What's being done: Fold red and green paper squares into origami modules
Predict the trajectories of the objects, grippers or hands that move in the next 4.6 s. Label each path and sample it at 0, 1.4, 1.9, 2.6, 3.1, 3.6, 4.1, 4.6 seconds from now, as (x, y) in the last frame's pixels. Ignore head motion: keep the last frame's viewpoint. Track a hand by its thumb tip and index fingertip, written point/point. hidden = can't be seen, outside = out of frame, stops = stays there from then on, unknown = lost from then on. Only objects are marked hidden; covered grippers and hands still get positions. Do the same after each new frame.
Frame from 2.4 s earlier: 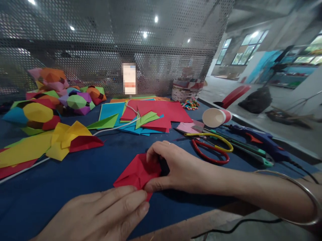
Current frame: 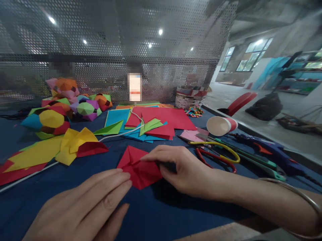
folded red origami module: (139, 167) (142, 179) (142, 180) (141, 177) (143, 177) (145, 180) (147, 181) (143, 184)
left hand: (114, 197)/(132, 183) (126, 213)/(139, 205) (124, 213)/(138, 204) (127, 216)/(143, 200) (132, 220)/(148, 200) (129, 213)/(140, 206) (130, 175)/(134, 175) (149, 168)/(147, 160)
right hand: (159, 168)/(139, 168) (146, 187)/(154, 188) (142, 196)/(161, 198) (147, 187)/(158, 184) (145, 194)/(157, 183) (155, 196)/(158, 172) (162, 195)/(158, 171) (165, 190)/(158, 172)

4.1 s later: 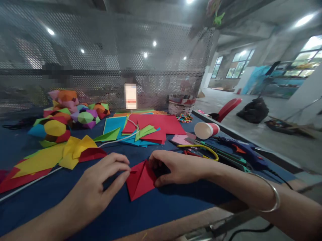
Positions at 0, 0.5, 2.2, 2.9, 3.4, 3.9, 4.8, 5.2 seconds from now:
folded red origami module: (141, 179) (138, 183) (127, 129) (128, 135) (126, 136) (123, 138) (131, 124) (132, 123)
left hand: (127, 174)/(130, 175) (144, 169)/(142, 162) (121, 124)/(121, 123) (125, 122)/(125, 119) (122, 122)/(122, 121) (120, 121)/(121, 121) (128, 127)/(127, 120) (126, 129)/(125, 124)
right hand: (154, 191)/(151, 171) (156, 186)/(150, 171) (128, 134)/(128, 132) (127, 138)/(128, 135) (127, 136)/(128, 132) (126, 136)/(126, 133) (131, 131)/(132, 129) (133, 128)/(134, 127)

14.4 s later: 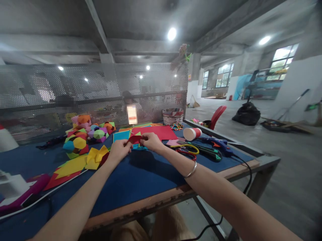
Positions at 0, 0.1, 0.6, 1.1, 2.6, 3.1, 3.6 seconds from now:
folded red origami module: (135, 139) (137, 139) (113, 156) hidden (101, 160) stops
flat red paper square: hidden hidden hidden hidden (143, 150) (137, 150) (138, 155)
left hand: (132, 138)/(129, 137) (126, 133)/(123, 133) (112, 125)/(111, 126) (113, 126)/(112, 126) (136, 137)/(138, 137) (129, 136)/(131, 137) (133, 139)/(131, 136)
right hand: (135, 139)/(137, 136) (136, 139)/(137, 136) (116, 158)/(118, 153) (100, 151)/(103, 147) (140, 138)/(141, 135) (149, 144)/(135, 138) (142, 154)/(136, 158)

